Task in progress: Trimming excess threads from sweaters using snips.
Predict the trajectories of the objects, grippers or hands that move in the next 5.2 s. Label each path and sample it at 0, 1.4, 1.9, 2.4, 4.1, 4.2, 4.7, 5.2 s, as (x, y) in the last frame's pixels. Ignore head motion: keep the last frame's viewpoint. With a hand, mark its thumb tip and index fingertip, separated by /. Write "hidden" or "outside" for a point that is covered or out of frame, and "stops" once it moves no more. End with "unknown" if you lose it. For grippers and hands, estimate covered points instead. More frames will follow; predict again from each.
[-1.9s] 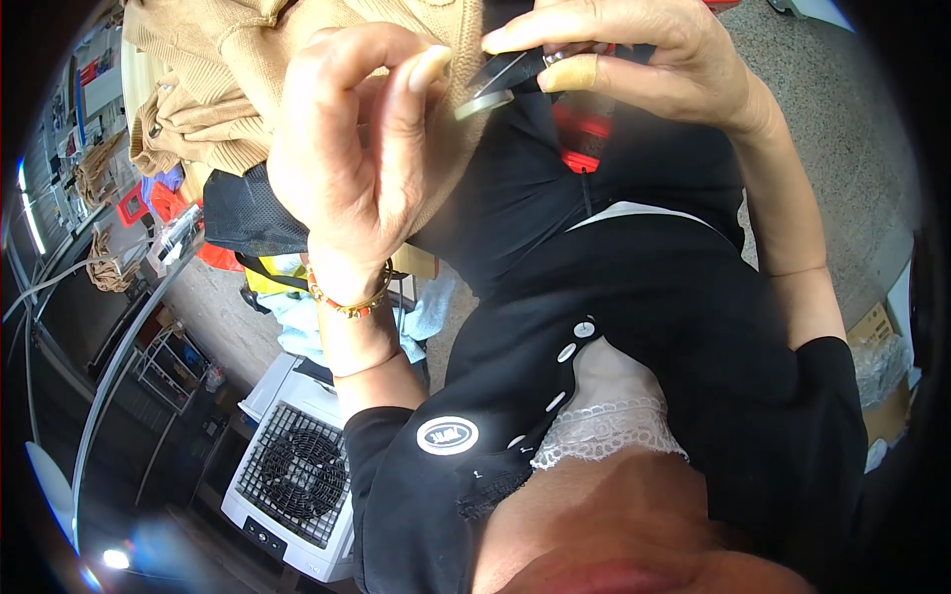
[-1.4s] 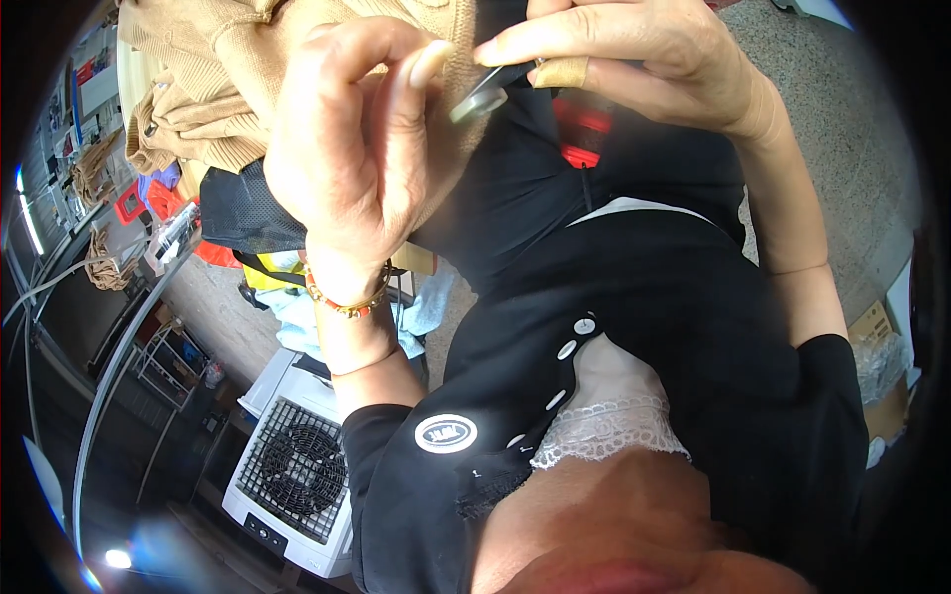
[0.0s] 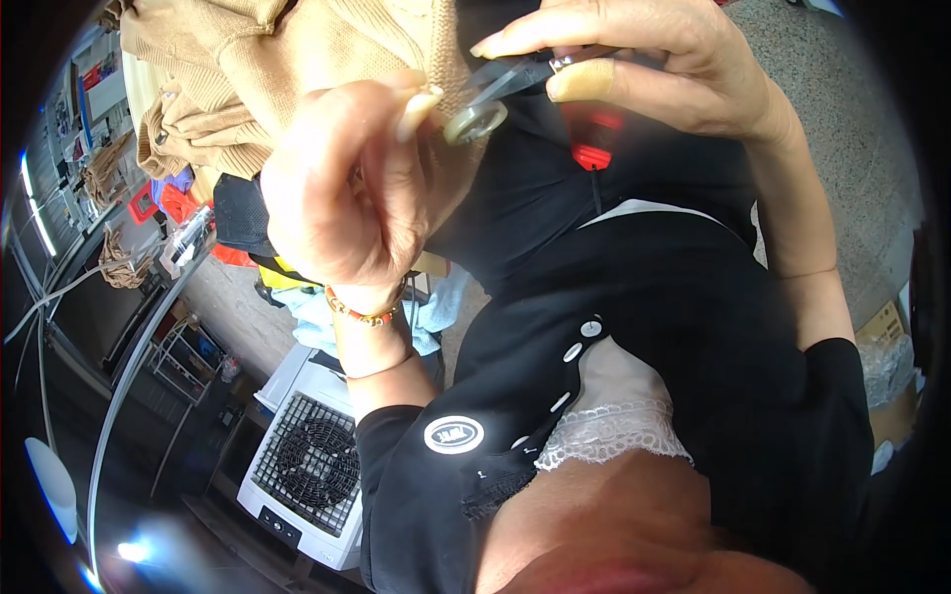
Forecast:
tan knit buttoned sweater: (364, 45) (367, 52) (428, 76) (401, 66) (352, 91) (339, 91) (342, 72) (353, 101)
black thread snips: (553, 64) (544, 91) (584, 31) (683, 1) (493, 64) (487, 61) (497, 52) (486, 64)
left hand: (407, 98)/(375, 76) (423, 105)/(400, 80) outside outside (447, 155)/(429, 130) (415, 140)/(389, 104) (398, 114)/(382, 98) (407, 156)/(386, 154)
right hand: (573, 92)/(497, 35) (577, 107)/(508, 64) (593, 55)/outside (683, 38)/outside (488, 91)/(446, 53) (481, 86)/(438, 42) (491, 82)/(445, 22) (475, 84)/(424, 41)

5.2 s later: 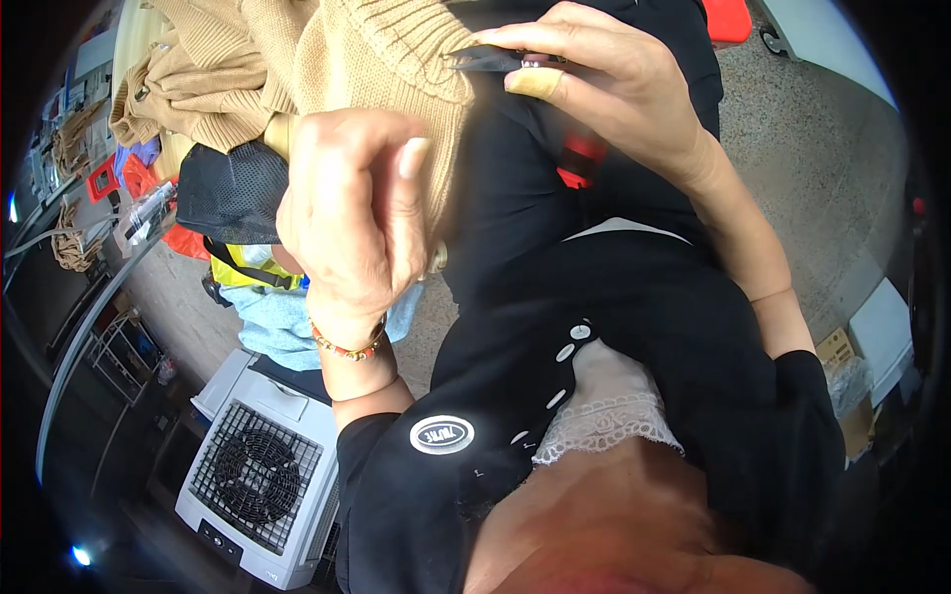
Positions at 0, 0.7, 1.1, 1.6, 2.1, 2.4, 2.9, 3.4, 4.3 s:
tan knit buttoned sweater: (379, 71) (373, 75) (380, 95) (388, 161) (384, 148) stops
black thread snips: (529, 61) (514, 56) (528, 48) (524, 70) (527, 102) (519, 113) (518, 120) stops
left hand: (427, 136)/(411, 128) (442, 145)/(437, 132) (447, 196)/(435, 186) (482, 296)/(538, 270) (368, 231)/(499, 149) (421, 226)/(479, 145) (438, 233)/(469, 146) (434, 235)/(476, 152) (437, 233)/(478, 152)
right hand: (510, 78)/(479, 24) (512, 74)/(487, 31) (528, 72)/(499, 26) (515, 102)/(480, 34) (530, 125)/(489, 73) (518, 134)/(483, 74) (524, 135)/(486, 82) stops

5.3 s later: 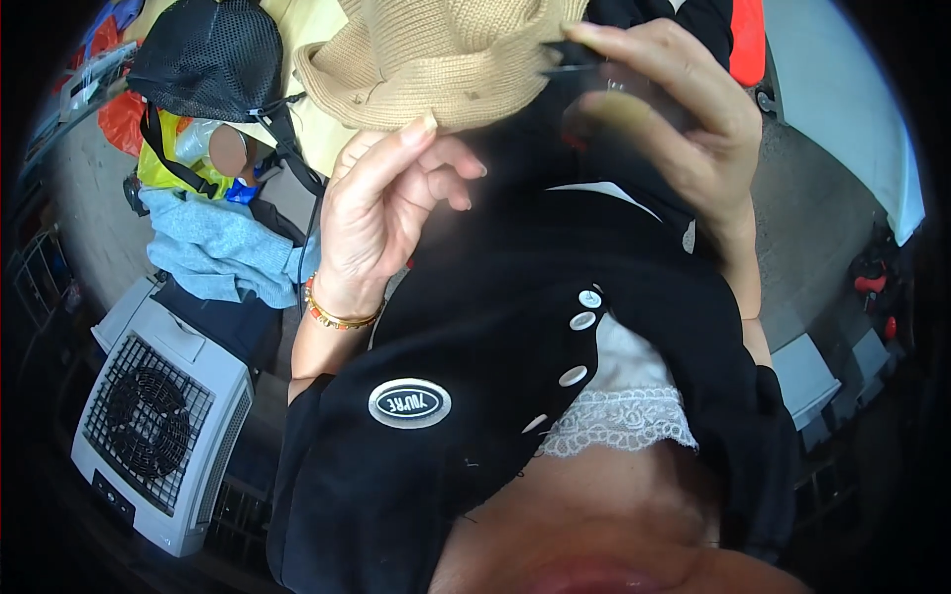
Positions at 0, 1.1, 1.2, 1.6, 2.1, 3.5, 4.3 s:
tan knit buttoned sweater: (431, 52) (471, 7) (473, 8) (475, 7) outside outside (511, 2)
black thread snips: (606, 71) (629, 74) (631, 73) (634, 68) (688, 42) (689, 56) (682, 58)
left hand: (396, 114)/(454, 132) (462, 70)/(502, 66) (470, 71)/(503, 63) (476, 66)/(505, 57) (511, 46)/(554, 52) (523, 6)/(605, 69) (527, 47)/(598, 102)
right hand: (601, 103)/(582, 35) (609, 103)/(598, 15) (611, 100)/(602, 13) (617, 89)/(610, 19) (652, 72)/outside (665, 76)/outside (657, 65)/(651, 21)

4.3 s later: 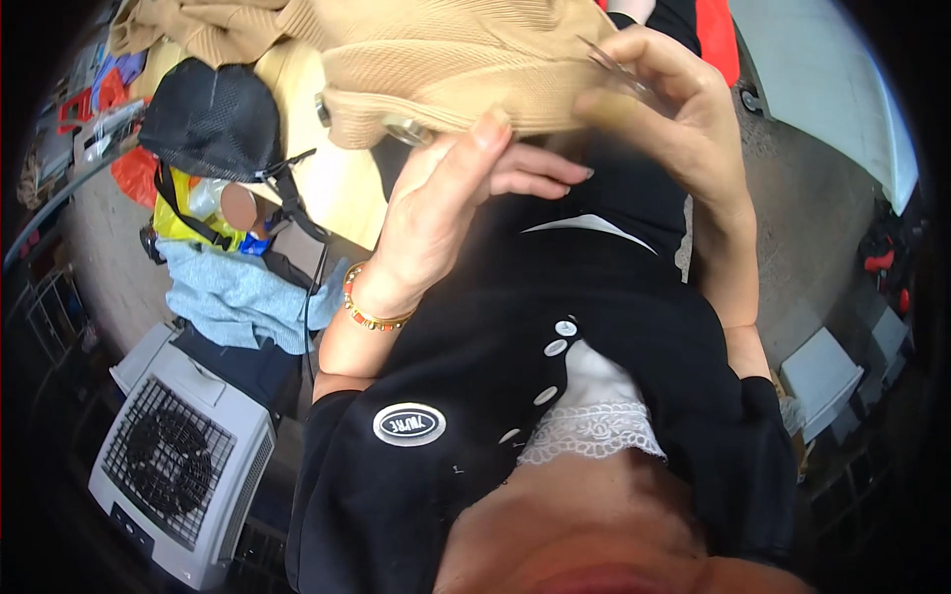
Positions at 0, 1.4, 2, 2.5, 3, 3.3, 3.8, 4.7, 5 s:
tan knit buttoned sweater: (461, 62) (453, 58) (449, 21) (458, 31) outside outside (463, 34) (474, 17) (465, 27)
black thread snips: (632, 80) (755, 43) (653, 72) (651, 81) (660, 28) (649, 58) (686, 99) (643, 86) (654, 91)
left hand: (477, 105)/(558, 140) (484, 92)/(543, 94) (514, 48)/(560, 41) (527, 67)/(565, 51) (531, 60)/(576, 65) (531, 88)/(580, 90) (347, 96)/(478, 91) (480, 88)/(506, 82) (492, 95)/(508, 96)
right hand: (608, 94)/(597, 50) (729, 45)/(735, 7) (629, 93)/(630, 10) (635, 96)/(631, 28) (628, 67)/outside (588, 88)/(597, 48) (618, 129)/(626, 65) (617, 108)/(606, 25) (647, 122)/(694, 80)

